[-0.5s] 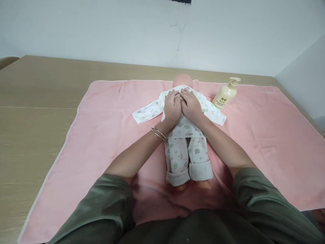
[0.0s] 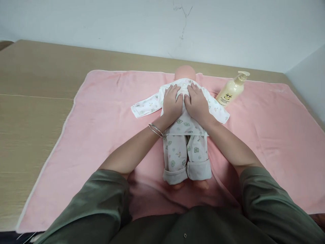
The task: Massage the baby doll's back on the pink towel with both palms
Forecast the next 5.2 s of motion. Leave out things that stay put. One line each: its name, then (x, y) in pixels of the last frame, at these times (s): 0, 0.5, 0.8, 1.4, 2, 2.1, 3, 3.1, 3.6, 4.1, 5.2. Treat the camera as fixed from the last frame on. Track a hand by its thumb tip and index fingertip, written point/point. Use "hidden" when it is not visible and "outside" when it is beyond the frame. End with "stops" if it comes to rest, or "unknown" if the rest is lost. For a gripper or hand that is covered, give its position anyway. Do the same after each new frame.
left hand: (180, 94)/(181, 88) (181, 95)/(183, 87) (181, 95)/(186, 91) (181, 97)/(183, 90) (182, 99)/(186, 93) (181, 100)/(186, 95) (178, 93)/(180, 86) stops
right hand: (186, 96)/(186, 86) (188, 93)/(186, 84) (186, 98)/(179, 87) (186, 99)/(182, 88) (186, 99)/(179, 87) (186, 99)/(179, 88) (184, 98)/(180, 88) (186, 94)/(186, 84) (186, 98)/(180, 87) (186, 99)/(183, 88) (187, 100)/(187, 89)

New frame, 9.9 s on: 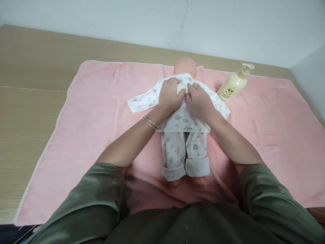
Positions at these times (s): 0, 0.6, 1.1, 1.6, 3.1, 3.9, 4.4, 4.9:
left hand: (182, 90)/(183, 84) (184, 90)/(182, 83) (184, 88)/(183, 81) (181, 87)/(183, 80) (176, 85)/(179, 80) (216, 46)/(225, 60) (204, 60)/(215, 69) (184, 58)/(218, 61)
right hand: (187, 93)/(187, 84) (188, 90)/(188, 79) (187, 93)/(185, 83) (185, 94)/(184, 84) (193, 89)/(186, 76) (239, 68)/(249, 52) (242, 67)/(235, 68) (232, 70)/(240, 61)

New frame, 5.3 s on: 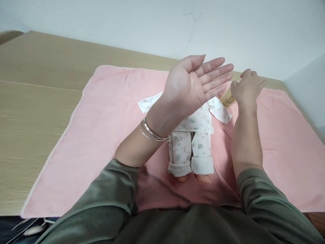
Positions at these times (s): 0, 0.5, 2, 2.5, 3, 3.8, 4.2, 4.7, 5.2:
left hand: (199, 61)/(234, 63) (204, 71)/(226, 73) unknown
right hand: (238, 81)/(238, 75) (234, 85)/(252, 64) (218, 135)/(294, 70) unknown

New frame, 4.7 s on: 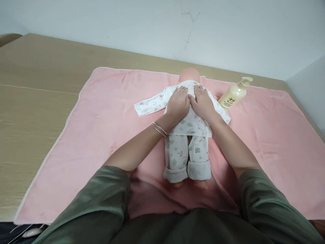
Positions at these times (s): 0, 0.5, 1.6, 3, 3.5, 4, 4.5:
right hand: (189, 96)/(194, 87) (191, 95)/(194, 86) (189, 101)/(190, 90) (192, 96)/(192, 95) (191, 95)/(192, 87) (191, 96)/(191, 90) (192, 99)/(190, 97)

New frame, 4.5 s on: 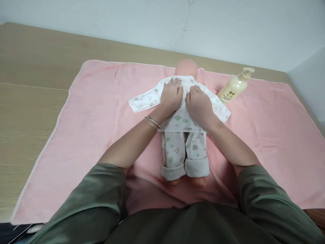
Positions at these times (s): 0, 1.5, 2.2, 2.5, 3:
left hand: (180, 87)/(182, 80) (185, 93)/(183, 82) stops
right hand: (189, 93)/(188, 91) (190, 91)/(191, 83) (189, 93)/(188, 84) (191, 94)/(191, 85) (190, 95)/(191, 87)

